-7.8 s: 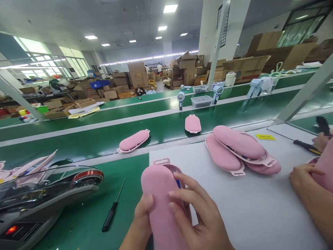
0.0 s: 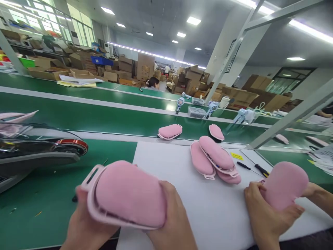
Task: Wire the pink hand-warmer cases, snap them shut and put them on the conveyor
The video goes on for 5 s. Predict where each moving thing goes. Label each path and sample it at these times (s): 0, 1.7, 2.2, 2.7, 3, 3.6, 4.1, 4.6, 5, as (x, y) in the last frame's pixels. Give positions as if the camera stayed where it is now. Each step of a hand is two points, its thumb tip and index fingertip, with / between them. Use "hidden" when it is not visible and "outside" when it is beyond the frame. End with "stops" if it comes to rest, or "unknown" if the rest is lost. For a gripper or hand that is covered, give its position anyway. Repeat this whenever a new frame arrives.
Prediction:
pink hand-warmer case: (126, 196) (189, 181) stops
pink hand-warmer case: (170, 131) hidden (129, 178) (141, 200) (139, 205) (135, 207) (140, 209) (145, 206) (145, 204)
right hand: (240, 196)/(237, 198) (313, 213)/(272, 183) (217, 189)/(211, 164) (153, 189)/(158, 181) (157, 187)/(161, 180) (148, 185)/(136, 182) (148, 166)/(150, 167) (159, 172)/(164, 168) (157, 182)/(167, 165)

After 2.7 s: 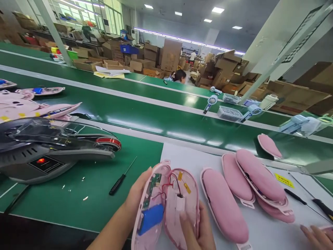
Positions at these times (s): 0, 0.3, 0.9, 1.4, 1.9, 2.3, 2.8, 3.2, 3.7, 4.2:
pink hand-warmer case: (166, 207) (164, 210) (161, 211) (165, 214) (169, 212) (170, 211) (169, 214) (169, 215) stops
left hand: (156, 167)/(173, 165) (153, 168)/(172, 175) (155, 170)/(177, 183) (158, 172)/(175, 182) (162, 173)/(175, 175) (163, 174)/(176, 181) (163, 179)/(176, 178) (161, 176)/(178, 182) (165, 177)/(178, 184) (164, 179)/(178, 181)
right hand: (185, 207)/(187, 194) (188, 204)/(189, 192) (179, 200)/(167, 194) (181, 181)/(181, 179) (190, 186)/(193, 180) (187, 198)/(199, 179) (186, 192)/(184, 187) (186, 209)/(178, 207) (177, 195)/(172, 193) (187, 187)/(180, 180)

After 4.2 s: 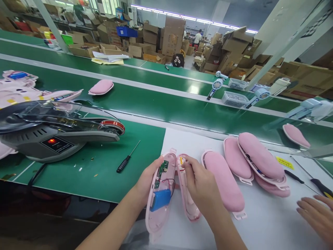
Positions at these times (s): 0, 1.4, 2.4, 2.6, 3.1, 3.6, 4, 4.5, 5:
pink hand-warmer case: (173, 191) (174, 194) (175, 191) (175, 192) (175, 194) (177, 198) (173, 190) (171, 182) (169, 184)
left hand: (167, 158)/(180, 160) (169, 159)/(177, 153) (169, 154)/(180, 159) (169, 154)/(180, 156) (171, 158)/(179, 156) (175, 158)/(182, 155) (171, 169)/(165, 151) (162, 170)/(172, 156) (166, 168)/(175, 160)
right hand: (188, 164)/(181, 160) (174, 173)/(180, 181) (180, 163)/(175, 170) (177, 168)/(176, 177) (179, 177)/(182, 185) (179, 172)/(180, 181) (195, 194)/(201, 172) (176, 196)/(188, 168) (179, 196)/(185, 172)

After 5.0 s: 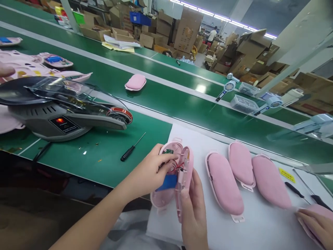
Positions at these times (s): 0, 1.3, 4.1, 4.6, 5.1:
pink hand-warmer case: (173, 178) (175, 185) (156, 198) (164, 196) (178, 193)
left hand: (172, 161)/(181, 156) (171, 163)/(177, 168) unknown
right hand: (182, 191)/(190, 168) (182, 194)/(189, 173) outside outside/(321, 213) (235, 185)/(224, 173)

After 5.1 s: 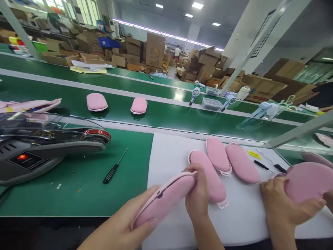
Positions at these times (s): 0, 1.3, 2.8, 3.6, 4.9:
pink hand-warmer case: (164, 199) (167, 201) (166, 194) (164, 191) (147, 110)
pink hand-warmer case: (139, 106) (139, 106) (139, 106) (139, 106) (158, 111)
left hand: (149, 221)/(160, 188) (145, 197)/(158, 187) (152, 188)/(155, 181) (144, 189)/(150, 177) unknown
right hand: (209, 176)/(202, 169) (176, 202)/(173, 191) (174, 190)/(169, 182) (169, 190)/(167, 179) (159, 119)/(166, 113)

